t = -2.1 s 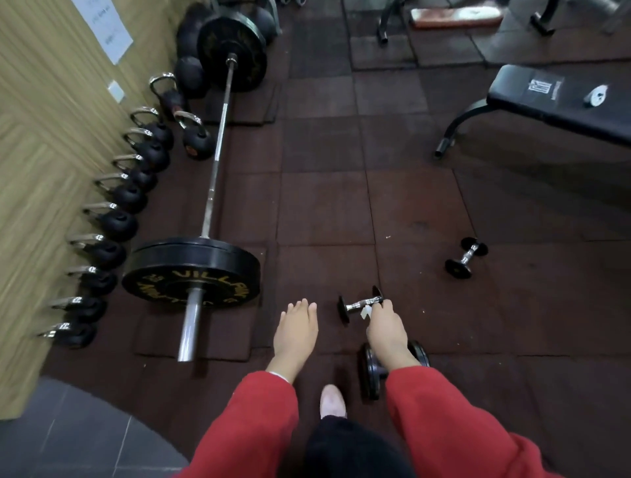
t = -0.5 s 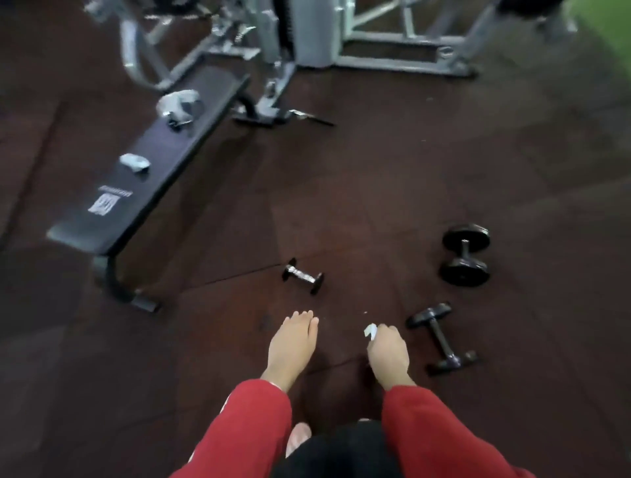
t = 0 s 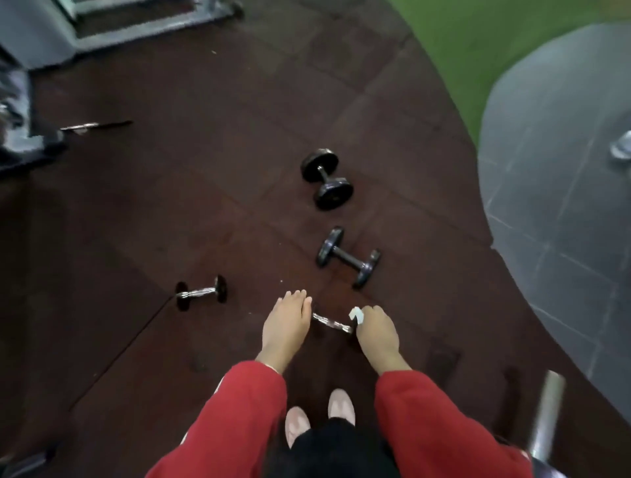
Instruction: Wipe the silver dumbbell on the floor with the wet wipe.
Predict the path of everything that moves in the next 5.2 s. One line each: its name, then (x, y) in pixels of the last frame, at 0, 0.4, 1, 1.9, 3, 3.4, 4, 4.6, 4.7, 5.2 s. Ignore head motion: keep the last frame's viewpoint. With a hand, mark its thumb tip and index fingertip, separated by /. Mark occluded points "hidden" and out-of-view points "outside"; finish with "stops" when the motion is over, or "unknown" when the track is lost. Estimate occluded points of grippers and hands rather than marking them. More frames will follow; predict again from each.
white wet wipe: (356, 315) (361, 328) (333, 335) hidden hidden (327, 321) (324, 315) (331, 322) (331, 322) (339, 320)
left hand: (306, 298)/(302, 288) (311, 294)/(309, 284) (306, 321)/(304, 313) (316, 305)/(317, 298) stops
right hand: (366, 320)/(364, 316) (371, 335)/(369, 331) (335, 336)/(335, 332) (312, 320)/(311, 318) (320, 316)/(316, 312) (326, 331)/(324, 321) (326, 313)/(328, 311) (331, 334)/(333, 323) (331, 334)/(332, 324) (341, 324)/(344, 320)

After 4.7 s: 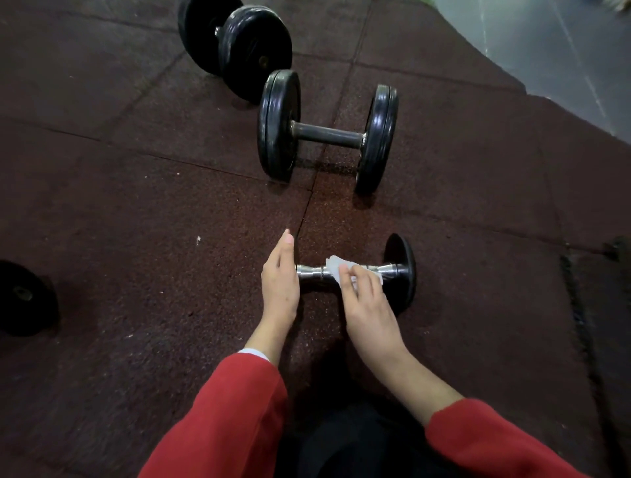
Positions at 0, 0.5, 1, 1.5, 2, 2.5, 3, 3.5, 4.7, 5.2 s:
white wet wipe: (343, 269) (360, 258) (374, 257) (306, 266) (319, 267) (333, 267) (371, 260) (366, 251) (281, 263) (286, 261)
small silver dumbbell with black ends: (350, 272) (347, 273) (347, 270) (349, 270) (350, 272) (349, 271) (346, 270) (343, 265) (329, 266) (330, 266)
left hand: (287, 237)/(289, 229) (289, 237)/(290, 229) (293, 234)/(291, 229) (290, 237)/(291, 230) (290, 237)/(291, 229) (289, 236)/(289, 228) (292, 234)/(289, 229) (297, 266)/(289, 234) (265, 245)/(280, 257) (266, 247)/(276, 250)
right hand: (355, 296)/(347, 276) (369, 263)/(370, 257) (376, 278)/(370, 296) (315, 265)/(309, 263) (316, 268)/(303, 259) (350, 287)/(330, 265) (373, 279)/(374, 292) (378, 272)/(373, 273) (297, 279)/(279, 264) (292, 286)/(280, 269)

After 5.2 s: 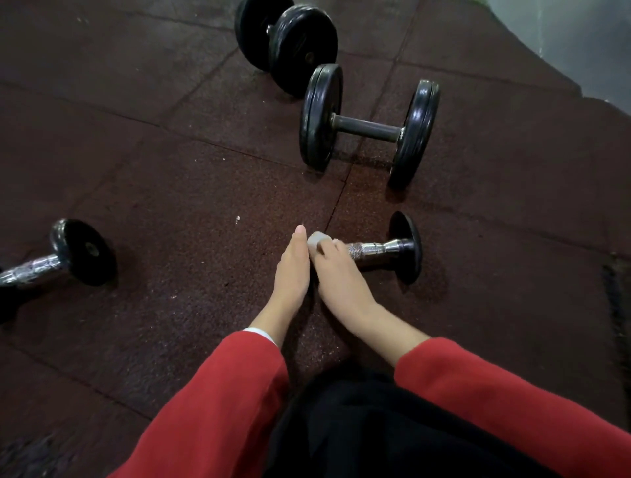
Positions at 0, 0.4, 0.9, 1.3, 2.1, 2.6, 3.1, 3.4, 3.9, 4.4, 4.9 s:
white wet wipe: (317, 241) (331, 241) (358, 238) (398, 227) (387, 229) hidden hidden hidden (323, 241) (359, 236) (396, 231)
left hand: (300, 226)/(309, 232) (300, 225)/(307, 231) (300, 224)/(303, 230) (300, 225)/(302, 231) (299, 225)/(301, 232) (300, 227)/(304, 232) (300, 226)/(309, 231) (300, 229)/(308, 233) (300, 223)/(308, 230) (300, 223)/(304, 230) (322, 245)/(297, 231)
right hand: (322, 265)/(311, 249) (342, 272)/(332, 261) (370, 247)/(366, 248) (384, 252)/(382, 262) (381, 266)/(384, 271) (363, 236)/(360, 229) (317, 248)/(311, 242) (311, 245)/(313, 239) (340, 278)/(326, 257) (353, 239)/(350, 247) (390, 260)/(392, 275)

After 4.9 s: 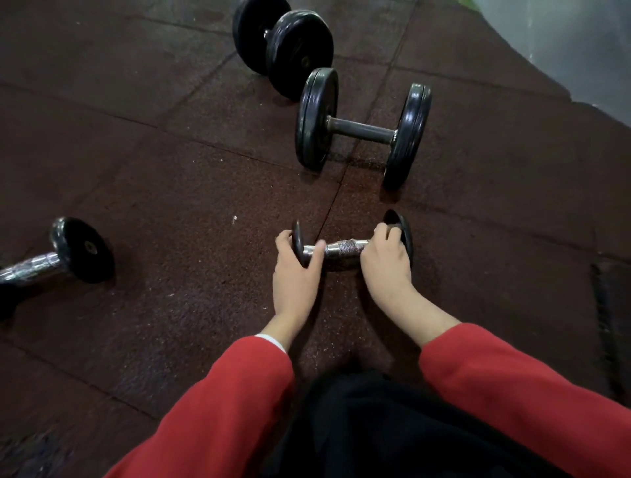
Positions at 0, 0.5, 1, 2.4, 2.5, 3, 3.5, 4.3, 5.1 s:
white wet wipe: (388, 230) (378, 221) hidden hidden (286, 244) (307, 240) (330, 238) (367, 234) (316, 284)
small silver dumbbell with black ends: (348, 248) (344, 242) (328, 260) (330, 250) stops
left hand: (316, 243)/(293, 230) (307, 251)/(292, 223) (292, 250)/(288, 258) (273, 225)/(275, 229) stops
right hand: (383, 258)/(385, 273) (383, 262)/(385, 267) (351, 245)/(345, 250) (289, 247)/(283, 245) (293, 261)/(280, 249) (315, 260)/(306, 256) (331, 236)/(327, 238) (350, 245)/(350, 239) (312, 244)/(307, 234)

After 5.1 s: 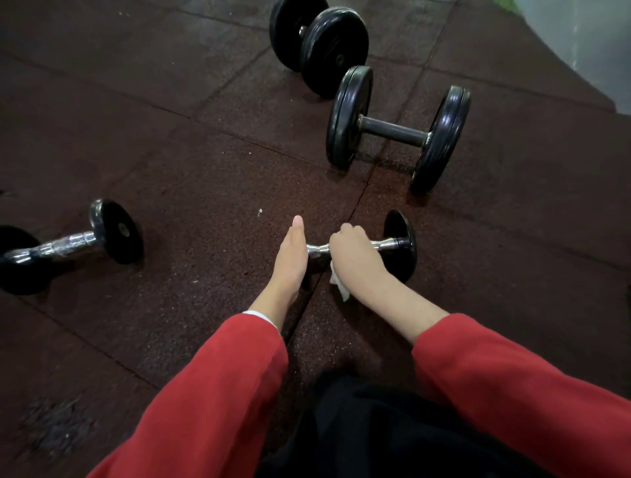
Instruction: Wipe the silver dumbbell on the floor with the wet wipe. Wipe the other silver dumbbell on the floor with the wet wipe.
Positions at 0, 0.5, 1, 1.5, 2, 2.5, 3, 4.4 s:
white wet wipe: (339, 282) (312, 239) (321, 241) hidden hidden hidden (352, 253) outside
small silver dumbbell with black ends: (354, 247) (356, 247) (353, 247) (351, 248) (350, 248) (351, 248) (358, 264) (358, 264)
left hand: (298, 217)/(303, 224) (299, 217)/(305, 226) (300, 216)/(309, 226) (301, 213)/(306, 224) (299, 215)/(303, 224) (299, 216)/(303, 226) (283, 173)/(284, 184) outside
right hand: (338, 241)/(333, 232) (313, 246)/(308, 238) (334, 273)/(328, 263) (365, 240)/(362, 237) (371, 266)/(372, 283) (373, 265)/(376, 272) (362, 223)/(364, 216) outside

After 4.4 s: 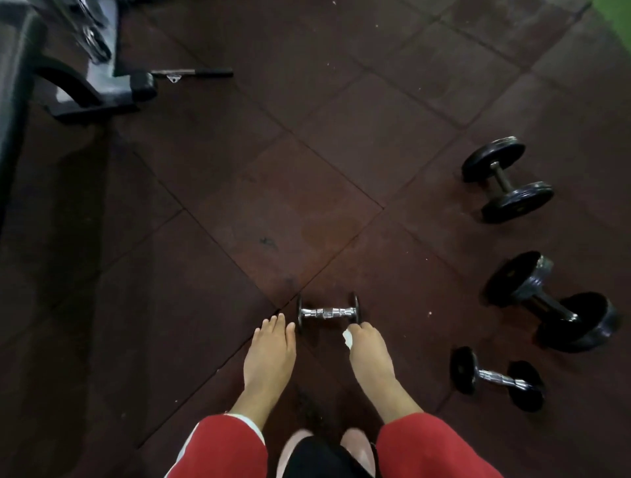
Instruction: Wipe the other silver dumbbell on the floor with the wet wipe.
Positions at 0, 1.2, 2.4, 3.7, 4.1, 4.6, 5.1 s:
white wet wipe: (348, 338) (315, 302) (310, 308) hidden hidden (336, 303) hidden
left hand: (289, 323)/(280, 307) (295, 297)/(299, 292) stops
right hand: (354, 345)/(349, 330) (305, 313)/(304, 302) (309, 327)/(303, 315) (334, 320)/(333, 325) (338, 313)/(340, 311) (341, 314)/(340, 316) (307, 304)/(305, 300)

